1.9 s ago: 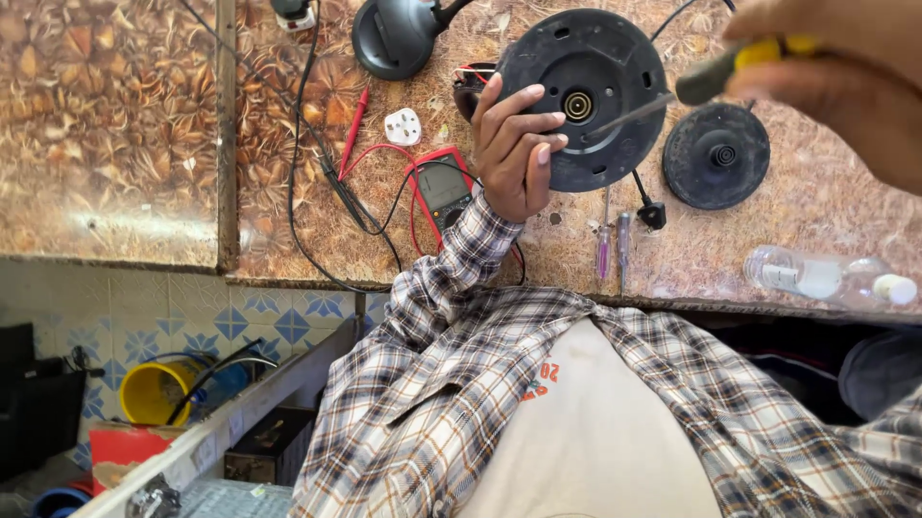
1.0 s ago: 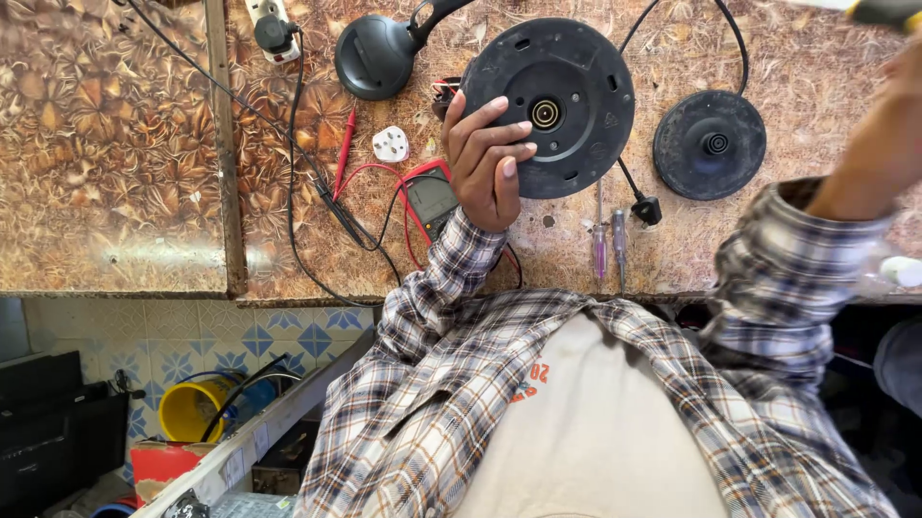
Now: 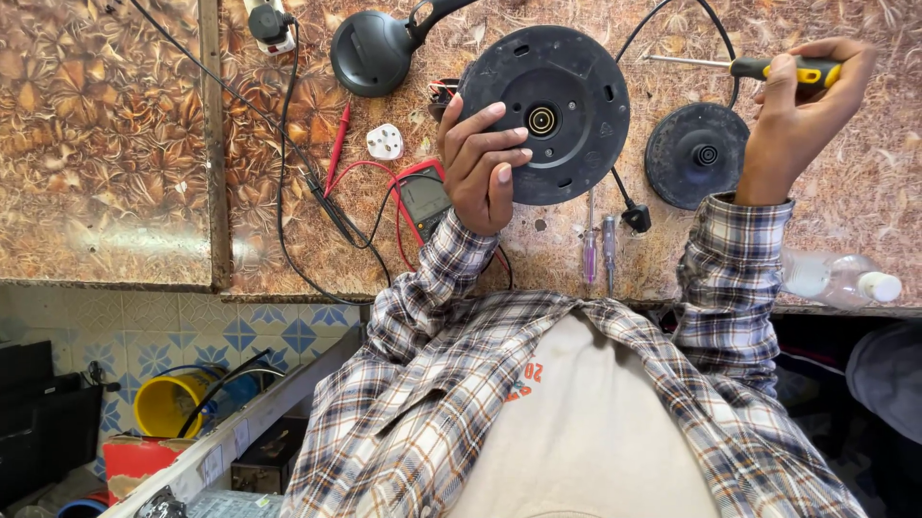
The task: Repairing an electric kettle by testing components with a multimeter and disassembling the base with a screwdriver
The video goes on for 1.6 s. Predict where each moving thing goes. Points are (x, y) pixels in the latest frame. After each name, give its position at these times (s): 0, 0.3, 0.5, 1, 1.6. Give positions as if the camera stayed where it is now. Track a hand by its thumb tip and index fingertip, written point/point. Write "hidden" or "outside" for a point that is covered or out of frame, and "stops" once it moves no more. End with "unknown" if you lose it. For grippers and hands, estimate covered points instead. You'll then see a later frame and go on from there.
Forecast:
black and yellow screwdriver: (749, 66) (773, 72) (834, 80) (734, 70) (682, 76)
right hand: (790, 53)/(806, 59) (824, 57)/(846, 58) (918, 121)/(880, 135) (899, 46)/(866, 34) (808, 39)/(815, 12)

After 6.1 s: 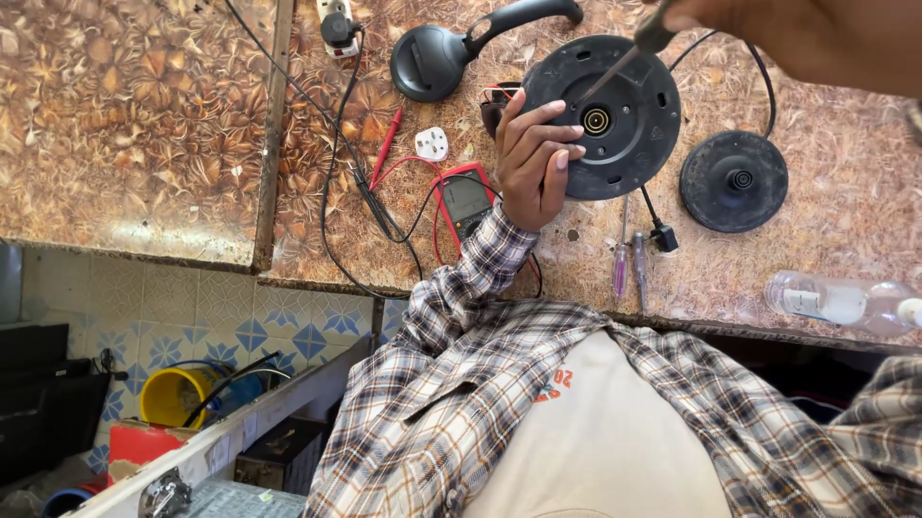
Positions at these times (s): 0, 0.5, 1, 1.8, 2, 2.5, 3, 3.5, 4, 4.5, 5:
purple electric kettle body: (599, 118) (604, 112) (608, 132) (573, 144) (576, 140) (609, 161) (602, 150) stops
black and yellow screwdriver: hidden hidden hidden (709, 246) (715, 240) (744, 215) stops
small black wired kettle switch: hidden hidden hidden hidden hidden (665, 208) (670, 254) (638, 263) (624, 248) (618, 244) (615, 246)
left hand: (557, 151)/(583, 154) (558, 136)/(585, 141) (511, 139)/(526, 105) (611, 132)/(624, 138) (625, 167)/(636, 175) (648, 286)/(653, 285) (616, 271)/(623, 284) (635, 274)/(638, 245) (614, 258)/(616, 237) (611, 261)/(609, 241) (606, 259)/(608, 240)

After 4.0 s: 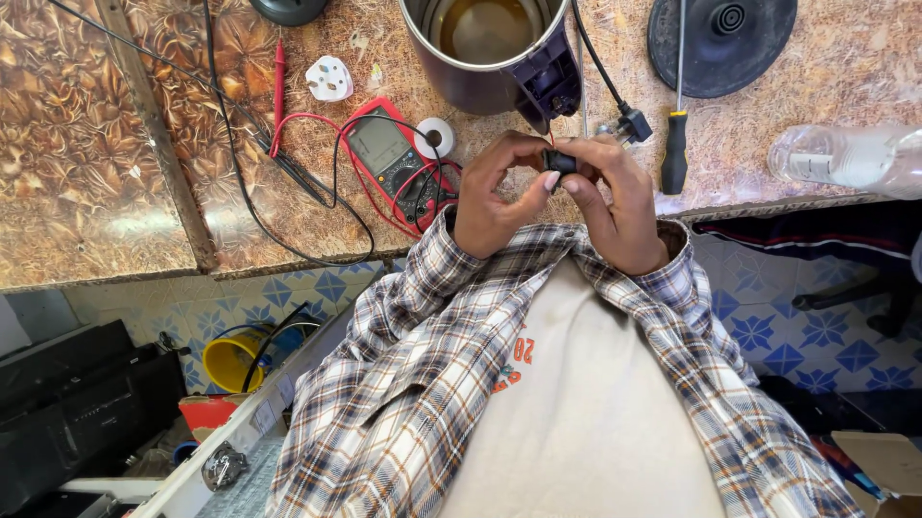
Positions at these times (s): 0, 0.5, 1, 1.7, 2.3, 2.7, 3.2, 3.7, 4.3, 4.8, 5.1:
clear-handled tester screwdriver: (605, 132) (605, 132) (605, 132) (605, 132) (614, 161) (726, 208) (593, 243) (586, 242) (611, 233) (633, 224) (674, 215)
small black wired kettle switch: (559, 161) (552, 156) (554, 156) (547, 174) (552, 176) (539, 156) (537, 157) (548, 152) (550, 159) (553, 162) (545, 150)
left hand: (551, 175)/(550, 147) (552, 178)/(547, 151) (550, 172)/(551, 146) (558, 189)/(554, 167) (570, 185)/(554, 159) (559, 169)/(530, 140) (561, 170)/(534, 135) (560, 171)/(536, 132) (559, 175)/(542, 141) (560, 177)/(548, 141) (553, 173)/(542, 136)
right hand: (570, 175)/(561, 137) (564, 161)/(546, 135) (566, 171)/(552, 134) (649, 118)/(649, 108) (610, 189)/(637, 182) (648, 194)/(670, 188) (550, 206)/(571, 213) (552, 197)/(572, 212) (571, 185)/(589, 195) (577, 177)/(595, 187) (614, 169)/(620, 178)

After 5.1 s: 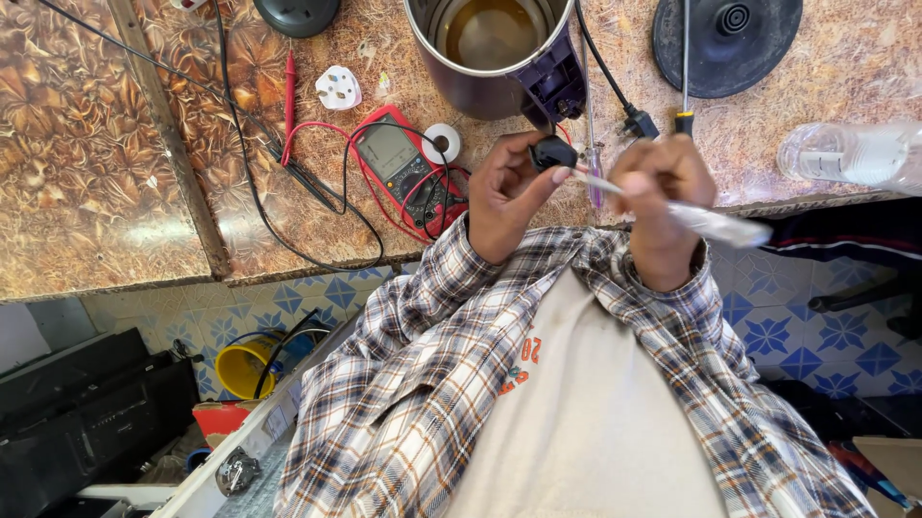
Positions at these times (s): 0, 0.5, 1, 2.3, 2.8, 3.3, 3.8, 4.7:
clear-handled tester screwdriver: (684, 214) (612, 205) (657, 164) (604, 193) (604, 199) (601, 204) (606, 213) (597, 215)
small black wired kettle switch: (553, 152) (568, 169) (523, 158) (536, 193) (534, 195) (532, 197) (541, 206) (539, 200)
left hand: (562, 175)/(550, 138) (566, 191)/(564, 148) (526, 166)/(535, 136) (549, 200)/(546, 178) (547, 197)/(546, 180) (546, 198)/(544, 180) (530, 207)/(553, 188) (562, 218)/(555, 175)
right hand: (623, 170)/(629, 179) (577, 167)/(577, 147) (612, 140)/(603, 142) (562, 183)/(559, 179) (560, 184)/(558, 180) (560, 185)/(557, 180) (559, 192)/(560, 188) (567, 187)/(566, 184)

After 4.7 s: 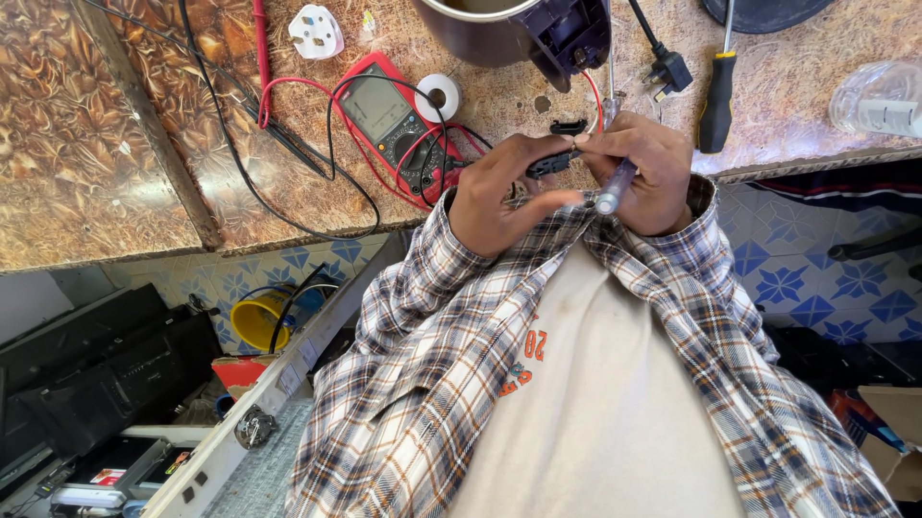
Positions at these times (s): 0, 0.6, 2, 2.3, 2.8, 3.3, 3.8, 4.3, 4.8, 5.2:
clear-handled tester screwdriver: (617, 184) (594, 193) (631, 170) (699, 189) (653, 222) (646, 209) (618, 230) (657, 225) (649, 221) (606, 239)
small black wired kettle switch: (549, 164) (545, 158) (564, 160) (564, 156) (563, 151) (553, 159) (575, 164) (566, 156) (561, 153) (561, 147)
left hand: (574, 188)/(568, 136) (549, 163)/(562, 150) (556, 169)/(573, 183) (557, 166)/(579, 174) (555, 162)/(581, 178) (545, 157)/(573, 186) (553, 164)/(575, 192) (555, 161)/(576, 186) (558, 164)/(573, 156) (552, 160)/(569, 153)
right hand: (581, 147)/(580, 144) (563, 160)/(562, 151) (582, 148)/(574, 143) (647, 155)/(621, 131) (606, 198)/(599, 189) (604, 189)/(591, 183) (596, 182)/(583, 174) (617, 210)/(602, 213) (612, 210)/(595, 216) (574, 220)/(570, 214)

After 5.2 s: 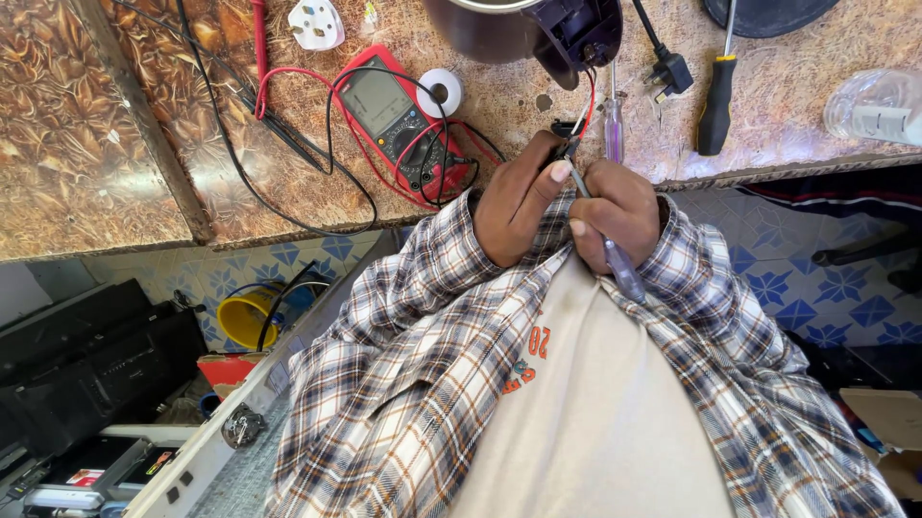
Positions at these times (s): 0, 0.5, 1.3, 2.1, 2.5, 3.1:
clear-handled tester screwdriver: (608, 242) (595, 242) (671, 177) (675, 169) (670, 176) (669, 161)
small black wired kettle switch: (565, 151) (569, 148) (548, 169) stops
left hand: (556, 163)/(572, 157) (556, 161)/(576, 155) (541, 147)/(553, 190) stops
right hand: (577, 223)/(572, 217) (570, 225)/(565, 212) (618, 177)/(596, 189) (617, 167)/(603, 185) (619, 172)/(601, 188) (626, 163)/(604, 180)

